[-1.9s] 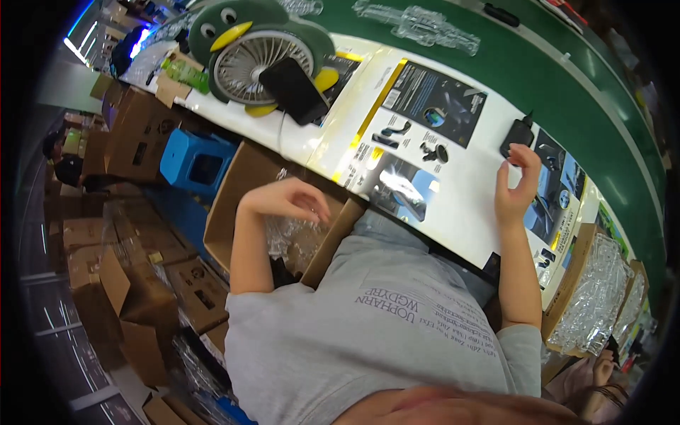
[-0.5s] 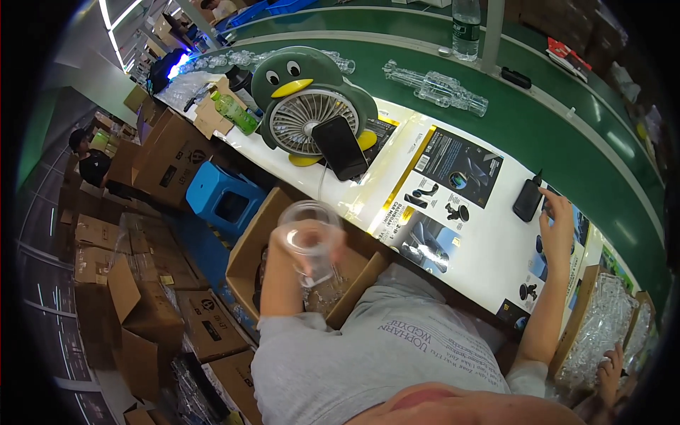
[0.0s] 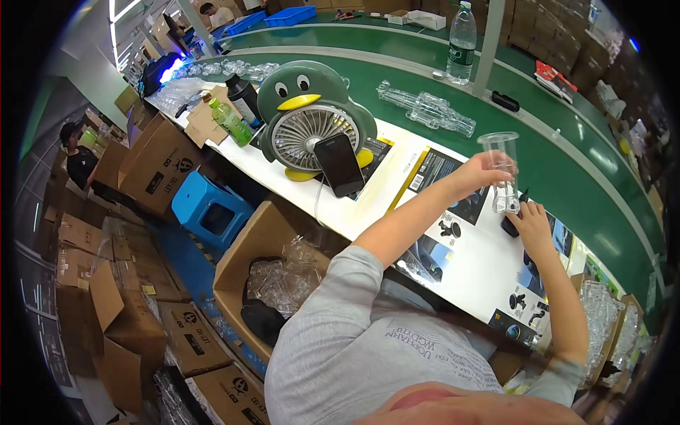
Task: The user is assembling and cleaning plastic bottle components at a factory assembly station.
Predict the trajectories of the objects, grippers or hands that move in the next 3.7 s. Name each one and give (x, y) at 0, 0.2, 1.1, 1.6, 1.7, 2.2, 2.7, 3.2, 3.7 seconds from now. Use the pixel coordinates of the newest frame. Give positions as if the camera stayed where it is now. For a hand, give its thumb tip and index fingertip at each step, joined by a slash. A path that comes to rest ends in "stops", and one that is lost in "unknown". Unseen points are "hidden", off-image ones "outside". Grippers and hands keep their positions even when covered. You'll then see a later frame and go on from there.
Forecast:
clear plastic cup-shaped component: (501, 172) (487, 172) (491, 188) (481, 183) (488, 181) (492, 191) stops
black glue bottle with nozzle: (514, 219) (517, 217) (553, 232) stops
left hand: (507, 178)/(512, 164) (494, 177)/(499, 165) (493, 201)/(496, 172) (493, 202)/(486, 170) (494, 202)/(490, 170) (496, 201)/(501, 178) stops
right hand: (521, 222)/(512, 212) (525, 221)/(516, 208) (554, 232)/(552, 217) stops

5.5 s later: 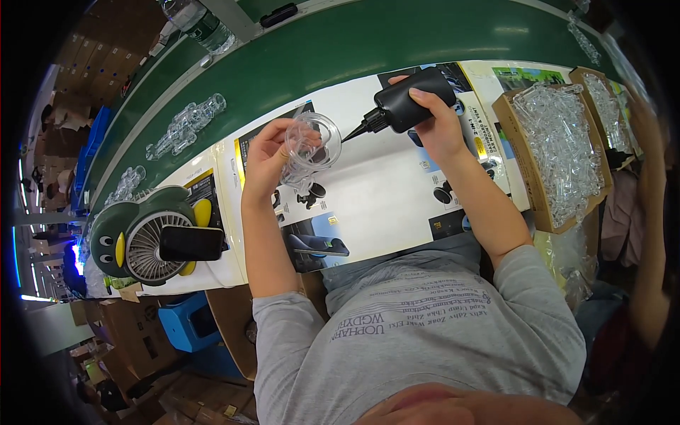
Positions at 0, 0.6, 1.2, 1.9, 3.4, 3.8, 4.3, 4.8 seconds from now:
clear plastic cup-shaped component: (308, 151) (313, 175) (313, 198) (320, 211) (323, 135) outside (515, 21) outside
black glue bottle with nozzle: (410, 101) (409, 104) (399, 122) (400, 124) (376, 103) stops
clear gun-shaped plastic bottle: hidden (527, 34) (527, 34) (527, 34) (527, 34) (527, 34) (527, 34) outside
left hand: (299, 143)/(304, 127) (309, 164)/(316, 156) (312, 184)/(324, 184) (321, 194)/(335, 196) (314, 138)/(297, 117) (288, 124)/(279, 95) (286, 129)/(289, 104) (293, 119)/(307, 103)
right hand: (418, 89)/(398, 79) (416, 94)/(394, 83) (402, 117)/(386, 98) (403, 119)/(385, 98) (342, 171)/(339, 103) outside/(470, 1) (501, 8)/(498, 13) outside

